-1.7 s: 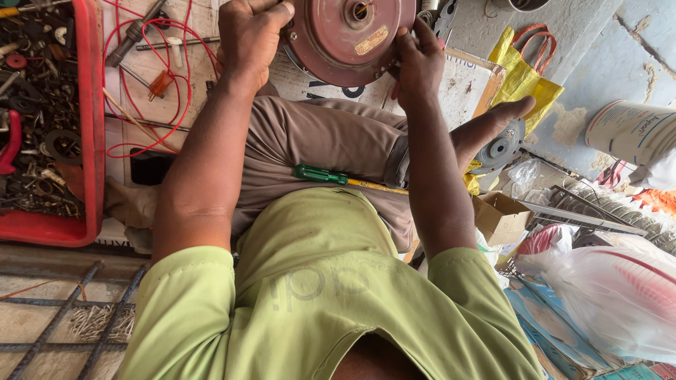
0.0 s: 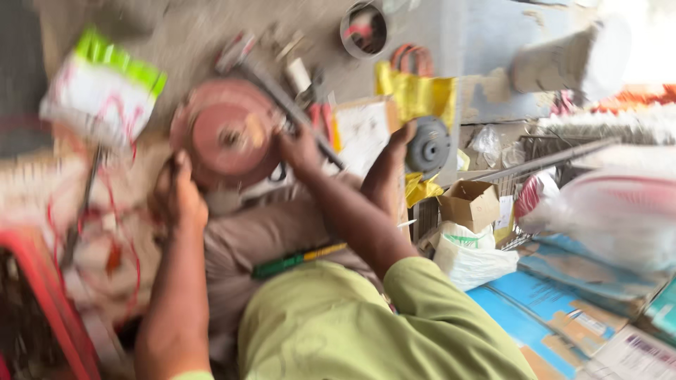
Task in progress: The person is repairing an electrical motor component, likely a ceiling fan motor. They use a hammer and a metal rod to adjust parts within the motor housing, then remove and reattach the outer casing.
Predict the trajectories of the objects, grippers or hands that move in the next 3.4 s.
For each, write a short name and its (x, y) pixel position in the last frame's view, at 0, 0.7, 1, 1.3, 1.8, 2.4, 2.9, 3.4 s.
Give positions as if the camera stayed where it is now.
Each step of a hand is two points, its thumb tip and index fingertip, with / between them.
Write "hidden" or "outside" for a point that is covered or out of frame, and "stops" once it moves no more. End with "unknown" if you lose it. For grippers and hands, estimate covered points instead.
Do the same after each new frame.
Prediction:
left hand: (184, 152)/(182, 146) (173, 140)/(175, 134) (173, 140)/(176, 136) (176, 137)/(179, 134) (183, 142)/(170, 130) (160, 131)/(167, 128) (167, 145)/(171, 140) (166, 148)/(173, 166)
right hand: (283, 109)/(286, 108) (264, 115)/(264, 121) (265, 114)/(264, 121) (265, 112)/(264, 124) (265, 110)/(265, 124) (261, 122)/(259, 118) (258, 124)/(256, 131) (261, 153)/(256, 131)

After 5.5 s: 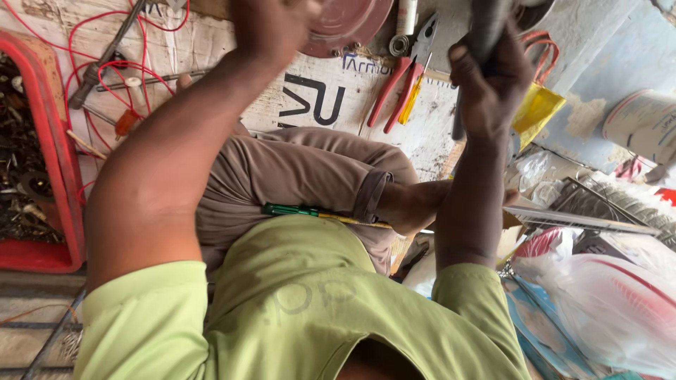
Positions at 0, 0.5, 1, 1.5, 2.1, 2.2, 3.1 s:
hammer with dark metal handle: (481, 37) (454, 50) (450, 54) stops
left hand: outside/(297, 5) (339, 29)/(325, 27) (344, 32)/(325, 25) (338, 28)/(310, 8) (323, 30)/(310, 6) (317, 34)/(307, 7) (329, 39)/(294, 4)
right hand: (456, 47)/(485, 6) (432, 55)/(454, 17) (425, 56)/(446, 22) (424, 52)/(444, 18) (422, 51)/(435, 21) stops

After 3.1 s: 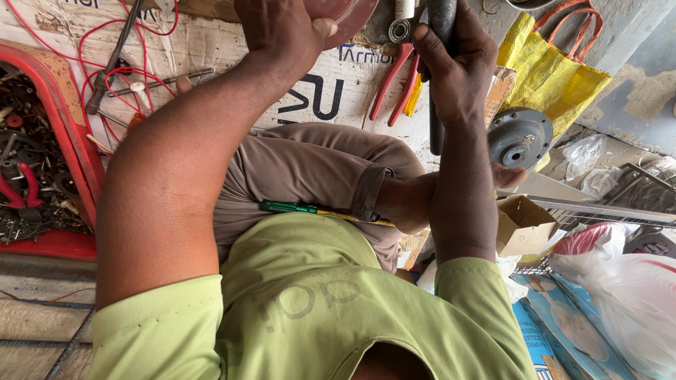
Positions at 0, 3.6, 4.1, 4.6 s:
reddish-brown fan motor housing: (338, 8) hidden outside outside
hammer with dark metal handle: (440, 34) (389, 7) (376, 24) (378, 8)
right hand: (417, 30)/outside (378, 23)/outside (369, 28)/outside (375, 26)/outside

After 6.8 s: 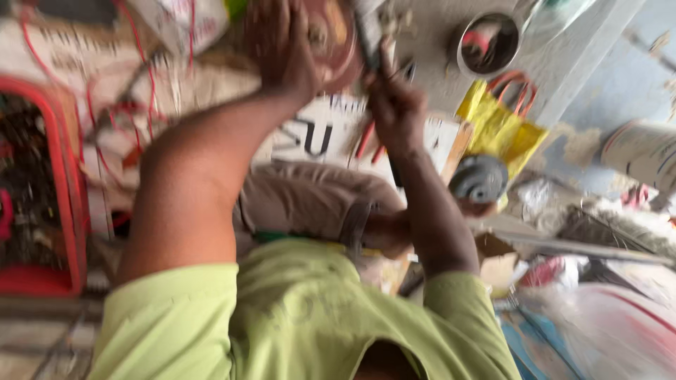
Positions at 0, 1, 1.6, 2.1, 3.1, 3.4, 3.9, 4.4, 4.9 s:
reddish-brown fan motor housing: (311, 37) (311, 41) (304, 39) (305, 43) (307, 40) (308, 39) (308, 44) (331, 54) (294, 65)
hammer with dark metal handle: (374, 65) (356, 84) (401, 83) (360, 88) (365, 69) (353, 80) (434, 84) (421, 82) (419, 94)
left hand: (321, 67)/(292, 4) (322, 53)/outside (322, 53)/outside (319, 73)/outside (324, 68)/outside (322, 70)/outside (296, 30)/outside (325, 54)/(304, 8) (304, 85)/(284, 50)
right hand: (369, 84)/(382, 52) (358, 87)/(359, 58) (397, 78)/(414, 49) (359, 98)/(372, 67) (361, 85)/(373, 51) (350, 91)/(358, 59) (420, 82)/(451, 51) (414, 80)/(438, 50) (319, 119)/(325, 111)

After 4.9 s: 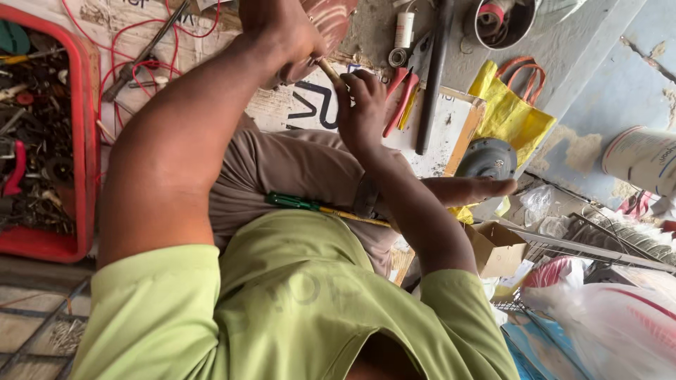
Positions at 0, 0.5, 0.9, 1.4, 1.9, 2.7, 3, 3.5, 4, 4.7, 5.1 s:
reddish-brown fan motor housing: (317, 30) (315, 46) (318, 37) (330, 26) (306, 39) (297, 35) (298, 36) (298, 36) (305, 33) (308, 41) (289, 45)
left hand: (324, 53)/(307, 18) (316, 61)/(295, 31) (325, 57)/(301, 33) (329, 55)/(312, 6) (312, 67)/outside (306, 54)/outside (305, 59)/outside (307, 60)/outside (312, 58)/outside (332, 56)/outside (308, 46)/outside
right hand: (339, 84)/(345, 76) (342, 74)/(332, 90) (332, 82)/(328, 96) (326, 90)/(322, 93) (298, 91)/(295, 103) (324, 69)/(325, 84) (332, 64)/(316, 85) (325, 69)/(328, 81) (332, 65)/(322, 87) (371, 63)/(347, 58) (341, 82)/(353, 46)

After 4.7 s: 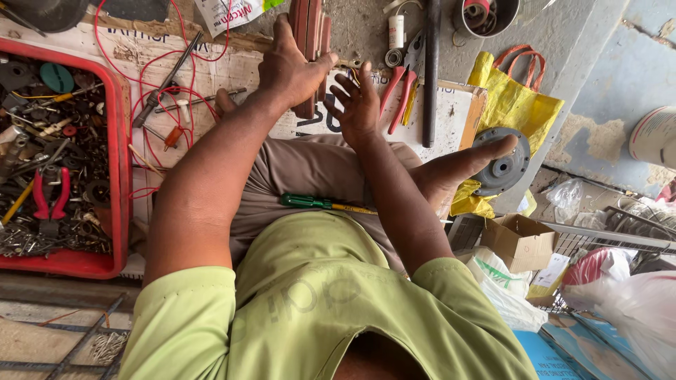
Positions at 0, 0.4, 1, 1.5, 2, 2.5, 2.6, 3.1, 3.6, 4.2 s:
reddish-brown fan motor housing: (309, 51) (293, 56) (293, 52) (300, 84) (320, 62) (320, 81) (309, 89) (326, 78) (346, 41) (346, 38)
left hand: (333, 61)/(280, 14) (309, 55)/(246, 14) (304, 44)/(229, 1) (275, 48)/(267, 47) (306, 85)/(287, 40) (282, 81)/(297, 61) (271, 84)/(293, 65) (298, 84)/(297, 56) (315, 34)/(296, 16) (312, 32)/(294, 5)
right hand: (370, 63)/(348, 64) (344, 85)/(352, 52) (300, 113)/(323, 51) (306, 115)/(326, 59) (340, 89)/(353, 54) (398, 47)/(399, 31) (375, 48)/(379, 21) (384, 57)/(374, 54) (384, 28)/(385, 22) (390, 38)/(402, 24)

